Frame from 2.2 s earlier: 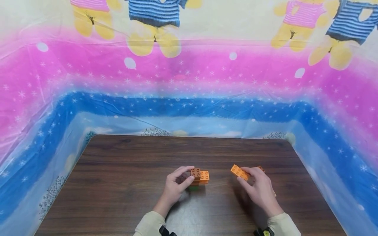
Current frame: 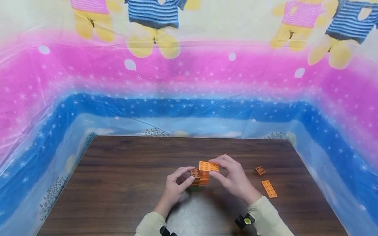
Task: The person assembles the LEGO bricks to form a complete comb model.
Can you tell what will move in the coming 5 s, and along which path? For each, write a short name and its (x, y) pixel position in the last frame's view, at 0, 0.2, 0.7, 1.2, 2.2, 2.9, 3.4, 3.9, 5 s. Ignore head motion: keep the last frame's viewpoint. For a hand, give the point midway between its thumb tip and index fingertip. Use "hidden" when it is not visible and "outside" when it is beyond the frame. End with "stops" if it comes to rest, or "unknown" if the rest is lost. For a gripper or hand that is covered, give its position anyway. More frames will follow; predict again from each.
long orange brick: (209, 167) (206, 169) (202, 172) stops
right hand: (205, 165) (202, 166) (198, 168) stops

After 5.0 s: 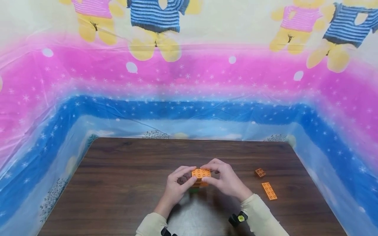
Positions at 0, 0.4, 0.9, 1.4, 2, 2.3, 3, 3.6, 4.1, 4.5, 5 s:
right hand: (197, 171) (196, 171) (206, 167) (231, 169) (252, 173) (257, 177) (258, 176) (254, 173) (253, 172) (254, 170) (251, 166)

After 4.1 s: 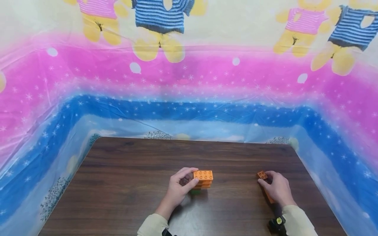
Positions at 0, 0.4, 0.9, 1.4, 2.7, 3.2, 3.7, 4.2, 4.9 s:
small brown square brick: (262, 175) (263, 174) (260, 171) (253, 169) (229, 165) (222, 165) (215, 166) (210, 168) (202, 171)
right hand: (255, 174) (256, 172) (253, 169) (246, 166) (225, 163) (218, 162) (211, 164) (206, 165) (199, 168)

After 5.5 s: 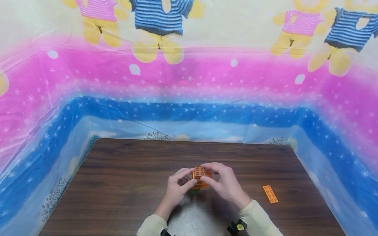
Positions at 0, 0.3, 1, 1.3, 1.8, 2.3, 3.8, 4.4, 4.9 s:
right hand: (196, 169) (196, 170) (195, 169) (195, 169) (195, 170) (195, 170) (199, 169) (240, 176) (258, 185)

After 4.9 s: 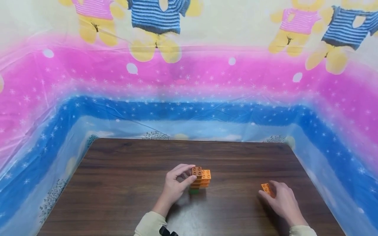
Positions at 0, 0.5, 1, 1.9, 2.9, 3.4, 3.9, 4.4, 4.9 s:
long orange brick: (268, 189) (267, 192) (267, 192) (263, 188) (244, 172) (230, 166) (217, 165) (207, 167) (202, 170)
right hand: (257, 183) (257, 187) (259, 189) (256, 184) (237, 169) (224, 164) (212, 163) (203, 165) (197, 167)

